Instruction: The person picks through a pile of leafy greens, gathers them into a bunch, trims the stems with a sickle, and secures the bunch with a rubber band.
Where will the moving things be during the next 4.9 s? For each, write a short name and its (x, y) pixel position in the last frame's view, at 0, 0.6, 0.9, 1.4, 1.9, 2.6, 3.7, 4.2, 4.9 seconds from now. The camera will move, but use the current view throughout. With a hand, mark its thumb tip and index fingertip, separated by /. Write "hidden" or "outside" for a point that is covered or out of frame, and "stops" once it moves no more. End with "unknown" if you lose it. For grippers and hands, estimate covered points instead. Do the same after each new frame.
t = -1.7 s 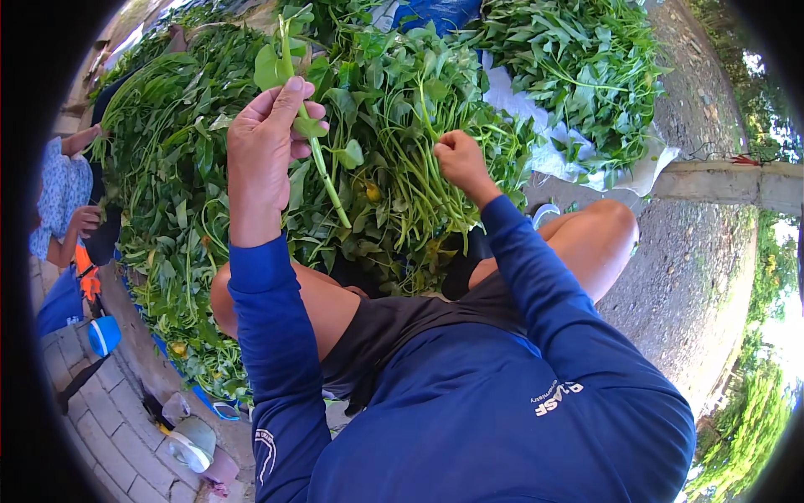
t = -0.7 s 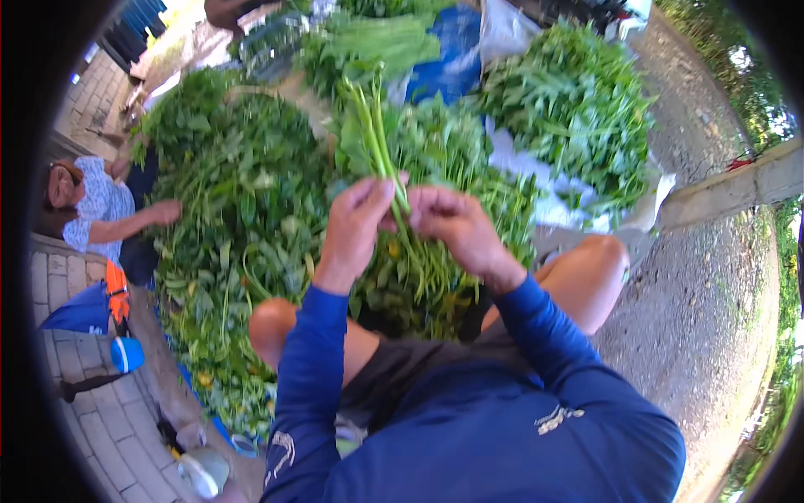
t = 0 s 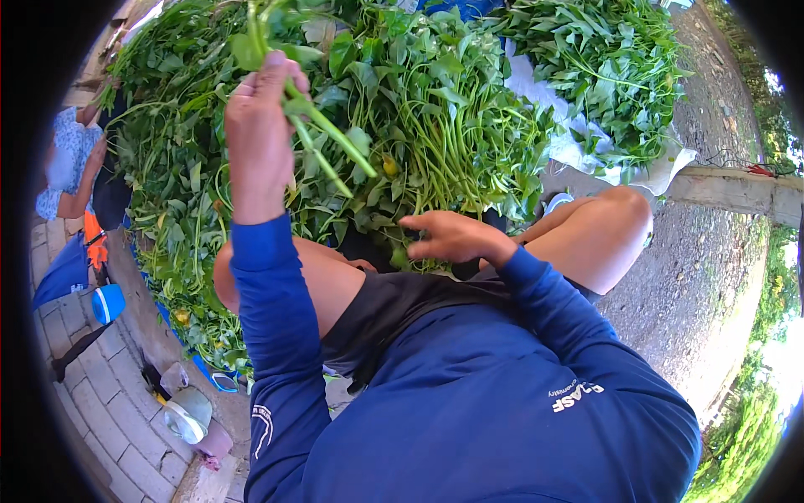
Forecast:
bunch of leafy green stems: (286, 82) (289, 90) (285, 92) (286, 93) (302, 91) (374, 87) (300, 102) (306, 108) (329, 84)
leafy green stem: hidden (433, 120) (447, 110) (568, 3) (462, 69) (385, 92) hidden hidden hidden
leafy green stem: hidden hidden hidden hidden hidden hidden (532, 101) (539, 130) (427, 53)
left hand: (280, 57)/(300, 68) (286, 52)/(308, 70) (280, 54)/(302, 74) (282, 54)/(304, 76) (309, 63)/(325, 82) (382, 99)/(396, 106) (310, 58)/(320, 84) (310, 67)/(320, 93) (355, 94)/(367, 119)
right hand: (414, 215)/(409, 214) (446, 151)/(449, 149) (473, 123)/(470, 120) (596, 40)/(578, 28) (485, 104)/(476, 88) (408, 148)/(393, 119) (572, 147)/(558, 119) (569, 143)/(551, 137) (477, 169)/(474, 130)

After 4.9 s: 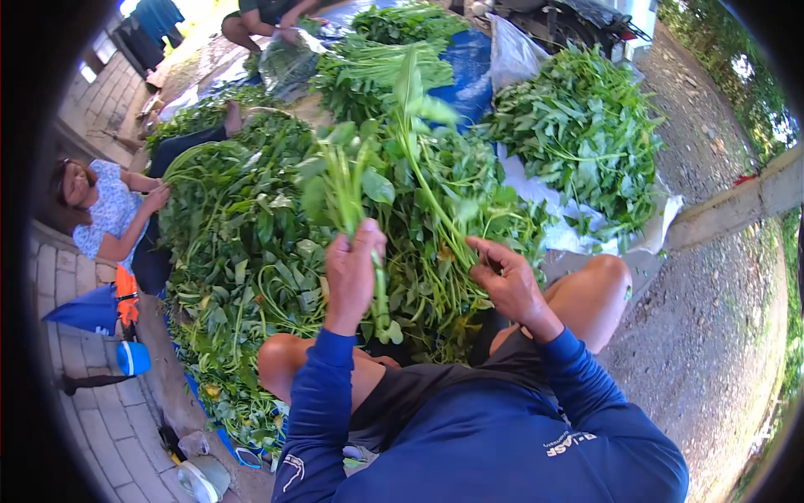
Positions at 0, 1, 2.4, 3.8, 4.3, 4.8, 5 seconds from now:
bunch of leafy green stems: (354, 214) (292, 231) (333, 212) (297, 238) (310, 237) (386, 232) (384, 251)
leafy green stem: hidden hidden hidden (417, 224) (466, 204) (406, 235) hidden
left hand: (374, 222)/(384, 240) (284, 203)/(292, 218) (356, 226)/(358, 238) (300, 220)/(305, 221) (321, 218)/(324, 226) (405, 233)/(413, 237) (402, 237)/(405, 242)
right hand: (472, 273)/(467, 242) (444, 298)/(444, 295) (464, 196)/(467, 181) (443, 255)/(439, 255) (500, 256)/(488, 248) (439, 288)/(426, 282) (417, 292)/(408, 285)

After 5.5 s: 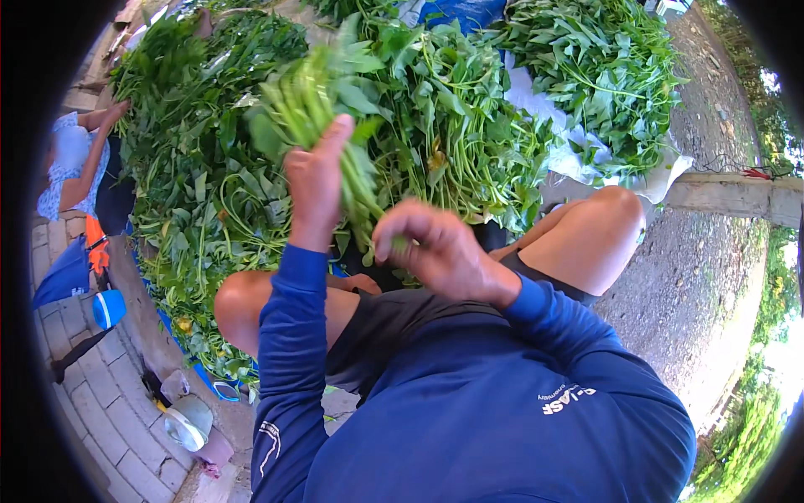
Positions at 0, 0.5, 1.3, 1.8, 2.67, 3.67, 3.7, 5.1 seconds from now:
bunch of leafy green stems: (324, 136) (269, 139) (274, 130) (338, 117) (321, 123) (298, 111) (305, 108) (292, 130)
leafy green stem: hidden (405, 151) (476, 141) (482, 120) (374, 189) hidden hidden hidden
left hand: (344, 117)/(345, 123) (282, 96)/(283, 98) (294, 97)/(296, 97) (377, 130)/(368, 139) (358, 102)/(350, 93) (302, 60)/(304, 63) (305, 60)/(307, 63) (306, 82)/(305, 84)
right hand: (391, 242)/(383, 230) (407, 172)/(410, 175) (484, 132)/(465, 130) (481, 150)/(477, 139) (528, 147)/(523, 151) (405, 271)/(407, 264) (412, 271)/(411, 259) (638, 255)/(638, 252)

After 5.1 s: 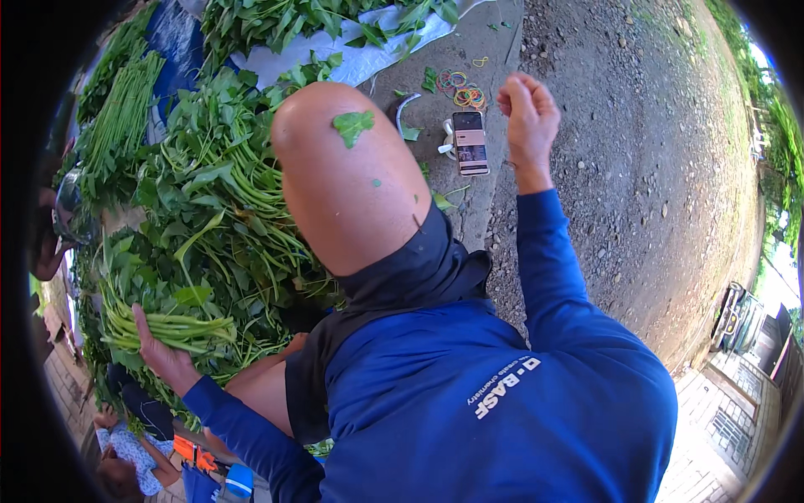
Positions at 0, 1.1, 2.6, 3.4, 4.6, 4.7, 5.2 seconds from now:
bunch of leafy green stems: (163, 327) (162, 393) (157, 396) (157, 383) (164, 304) (169, 304) (170, 258)
leafy green stem: hidden (245, 221) (218, 166) (127, 138) (167, 288) hidden hidden
left hand: (137, 306)/(141, 298) (141, 383)/(143, 381) (145, 386)/(142, 377) (151, 372)/(149, 362) (180, 300)/(178, 289) (183, 299)/(181, 286) (161, 324)/(152, 303)
right hand: (508, 81)/(511, 76) (260, 246)/(265, 239) (249, 171)/(243, 150) (137, 135)/(143, 137) (219, 309)/(207, 297) (190, 289)/(152, 285) (152, 252)/(149, 245)

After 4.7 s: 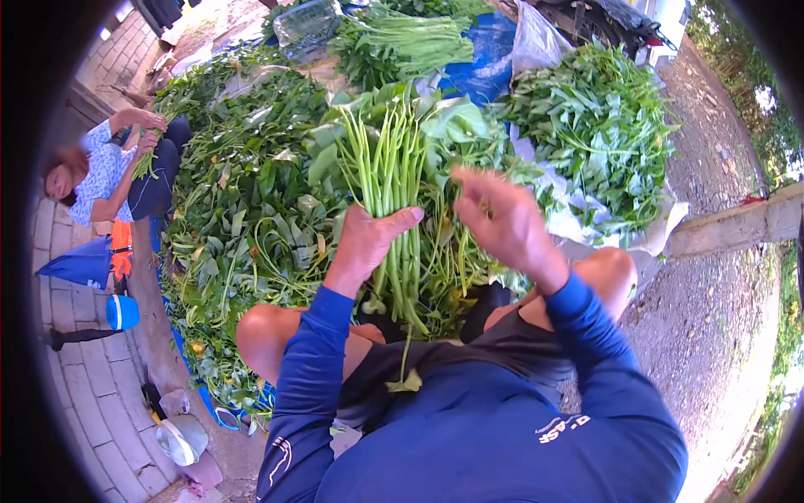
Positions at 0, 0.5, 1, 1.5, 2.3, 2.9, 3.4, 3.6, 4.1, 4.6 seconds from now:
bunch of leafy green stems: (389, 195) (462, 189) (389, 165) (381, 163) (333, 188) (260, 201) (375, 201) (386, 193) (403, 194) (312, 205)
leafy green stem: hidden hidden hidden hidden hidden hidden (484, 207) (491, 184) (415, 200) hidden
left hand: (418, 211)/(410, 202) (388, 195)/(375, 173) (415, 187)/(410, 184) (386, 199)/(386, 206) (329, 170)/(335, 195) (260, 182)/(267, 202) (384, 201)/(384, 214) (400, 202)/(398, 212) (411, 205)/(418, 213) (330, 205)/(328, 215)
right hand: (459, 220)/(442, 180) (459, 169)/(464, 164) (404, 135)/(379, 84) (398, 214)/(395, 216) (417, 270)/(406, 281) (436, 268)/(441, 264) (480, 217)/(478, 221) (488, 208)/(491, 200) (416, 230)/(414, 232) (460, 227)/(459, 226)

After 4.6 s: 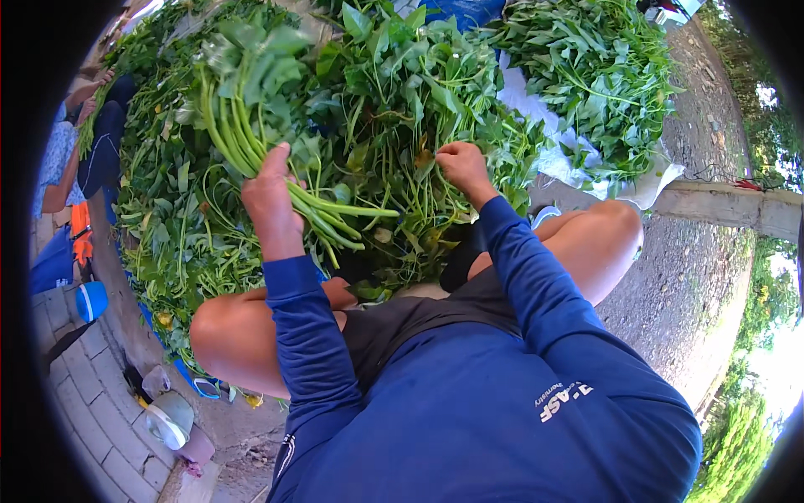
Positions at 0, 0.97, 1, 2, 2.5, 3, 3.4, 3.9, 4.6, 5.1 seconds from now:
bunch of leafy green stems: (261, 145) (250, 150) (247, 149) (336, 115) (360, 140) (341, 135) (301, 120) (321, 124) (392, 120) (388, 144)
leafy green stem: (437, 138) (425, 128) (433, 128) (443, 82) hidden hidden hidden hidden hidden hidden
leafy green stem: hidden hidden hidden hidden (472, 128) (472, 128) (484, 129) (466, 111) (410, 118) hidden
left hand: (284, 141)/(282, 154) (267, 140)/(265, 149) (267, 140)/(264, 149) (367, 127)/(364, 132) (382, 154)/(383, 150) (362, 138)/(361, 144) (323, 121)/(320, 125) (342, 135)/(339, 131) (404, 144)/(411, 142) (409, 171)/(409, 176)
right hand: (440, 159)/(438, 157) (452, 167)/(428, 167) (462, 171)/(437, 171) (464, 140)/(471, 147) (424, 168)/(413, 169) (440, 188)/(432, 189) (501, 156)/(503, 160) (495, 139)/(489, 132) (429, 155)/(429, 137) (416, 161)/(417, 153)

